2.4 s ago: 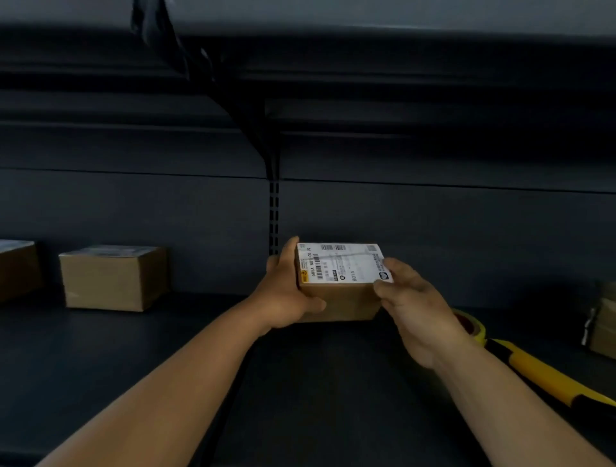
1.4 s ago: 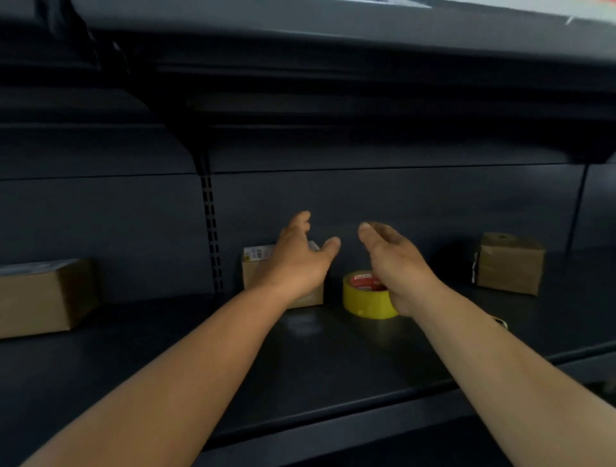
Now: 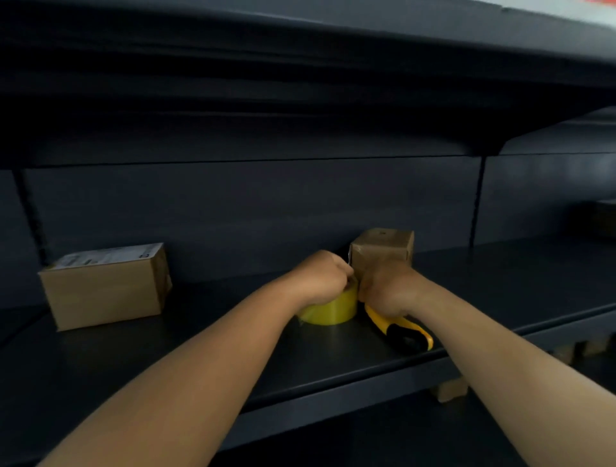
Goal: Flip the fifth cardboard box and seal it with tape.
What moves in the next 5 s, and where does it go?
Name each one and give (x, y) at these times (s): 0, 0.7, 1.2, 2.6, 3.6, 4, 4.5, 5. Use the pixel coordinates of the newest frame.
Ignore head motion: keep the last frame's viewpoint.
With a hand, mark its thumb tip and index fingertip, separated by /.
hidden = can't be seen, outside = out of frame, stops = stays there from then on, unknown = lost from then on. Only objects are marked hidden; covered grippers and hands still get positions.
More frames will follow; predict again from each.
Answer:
cardboard box with label and small tear: (382, 255) (382, 255) (401, 244) (266, 249) (290, 294) (302, 292) (332, 287) (332, 287)
yellow tape roll: (327, 302) (327, 302) (327, 302) (327, 302) (356, 303) (347, 232) (327, 214) (331, 215)
left hand: (337, 281)/(354, 274) (390, 239)/(380, 240) (398, 219)/(385, 231) (232, 221)/(246, 218) (259, 254)/(272, 255) (270, 256)/(283, 257) (325, 198)/(325, 186) (353, 202)/(351, 207)
right hand: (365, 289)/(365, 298) (425, 239)/(434, 213) (414, 225)/(420, 216) (299, 241)/(304, 235) (359, 308)/(324, 262) (360, 228)/(345, 193) (349, 212)/(340, 168) (352, 214)/(349, 173)

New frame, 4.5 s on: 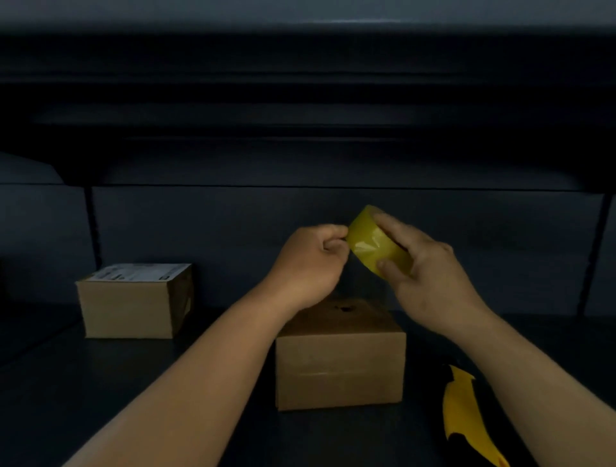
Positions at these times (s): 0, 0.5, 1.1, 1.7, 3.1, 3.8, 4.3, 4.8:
yellow tape roll: (379, 244) (393, 244) (389, 241) (387, 235) (437, 272) (440, 290) (434, 298) (433, 299)
left hand: (348, 238)/(353, 222) (384, 246)/(381, 253) (371, 224)/(374, 231) (333, 209)/(336, 225) (309, 266)/(299, 292) (316, 281)/(303, 309) (321, 288)/(285, 301) (404, 344)/(366, 289)
right hand: (378, 258)/(370, 204) (382, 261)/(384, 209) (376, 250)/(380, 201) (382, 247)/(390, 226) (435, 251)/(425, 217) (433, 271)/(415, 240) (427, 278)/(409, 249) (426, 277)/(407, 250)

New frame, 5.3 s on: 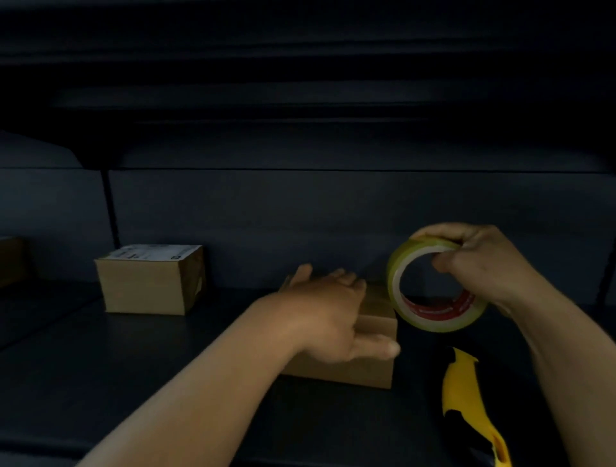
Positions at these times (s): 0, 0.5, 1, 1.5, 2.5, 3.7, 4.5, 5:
cardboard box with label and small tear: (336, 336) (332, 320) (360, 308) (350, 312) (335, 321) (311, 319) stops
yellow tape roll: (437, 284) (428, 276) (364, 199) (425, 224) (419, 247) (363, 246) (399, 272) (400, 291)
left hand: (396, 343)/(369, 274) (392, 330)/(393, 261) (393, 289)/(374, 225) (356, 288)/(345, 226) (382, 303)/(385, 258) (280, 323)/(281, 269) (280, 325)/(285, 272) (279, 328)/(288, 274)
right hand: (430, 262)/(409, 236) (417, 256)/(407, 224) (386, 219)/(378, 203) (437, 214)/(431, 208) (422, 247)/(419, 234) (366, 236)/(357, 202) (393, 257)/(369, 237) (400, 279)/(375, 257)

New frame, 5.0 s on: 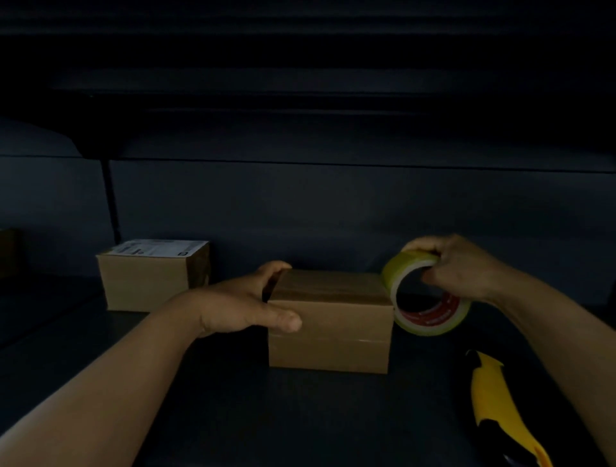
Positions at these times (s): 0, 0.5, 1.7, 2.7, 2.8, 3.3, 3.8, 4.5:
yellow tape roll: (425, 293) (424, 294) (438, 309) (436, 308) stops
yellow and black utility knife: (501, 411) (501, 411) (501, 411) (501, 411) (501, 411) (537, 438) outside (491, 375)
left hand: (304, 332)/(303, 273) (361, 331)/(344, 261) (395, 281)/(380, 285) (391, 247)/(407, 247) (392, 248)/(408, 247) (393, 246)/(406, 248) (393, 244)/(400, 238) (391, 243)/(404, 232)
right hand: (420, 280)/(395, 257) (414, 277)/(394, 261) (424, 291)/(396, 268) (430, 324)/(471, 256) (426, 343)/(472, 274) (476, 387)/(488, 383) (527, 376)/(518, 384) (426, 300)/(402, 254)

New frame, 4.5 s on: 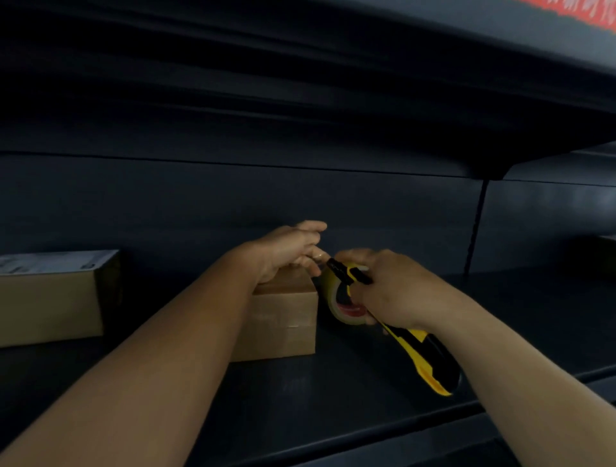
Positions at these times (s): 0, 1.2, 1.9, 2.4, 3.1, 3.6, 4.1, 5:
yellow tape roll: (346, 292) (346, 292) (344, 283) (351, 290) (374, 285) (376, 276) (388, 290) (388, 290)
yellow and black utility knife: (401, 330) (434, 315) stops
left hand: (317, 237)/(326, 227) (315, 234)/(324, 226) (315, 235)/(324, 231) (316, 235)/(319, 230) (319, 235)/(323, 230) (319, 234)/(325, 229) (323, 232)/(335, 214) (317, 224)/(312, 199)
right hand: (350, 282)/(328, 246) (386, 277)/(380, 261) (317, 283)/(324, 249) (335, 256)/(343, 256) (363, 260)/(353, 256) (362, 293)/(356, 237) (316, 243)/(329, 259) (319, 261)/(332, 253)

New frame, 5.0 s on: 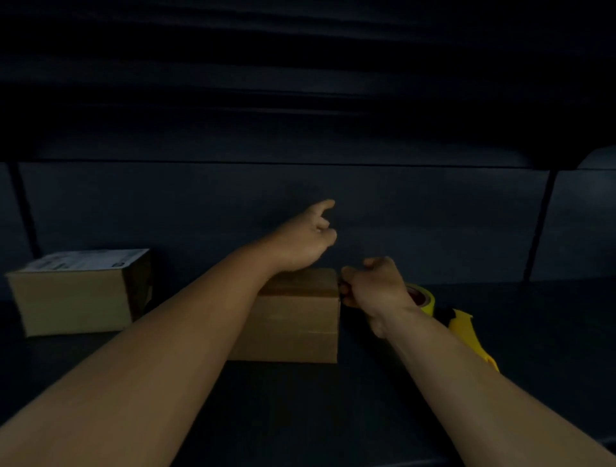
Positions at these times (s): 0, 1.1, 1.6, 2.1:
cardboard box with label and small tear: (288, 317) (291, 313) (303, 271) (320, 287)
left hand: (339, 226)/(336, 198) (256, 268)/(268, 286) (270, 290)/(243, 227) (307, 283)/(287, 246)
right hand: (342, 266)/(358, 257) (316, 282)/(308, 292) (342, 277)/(336, 231) (355, 279)/(350, 266)

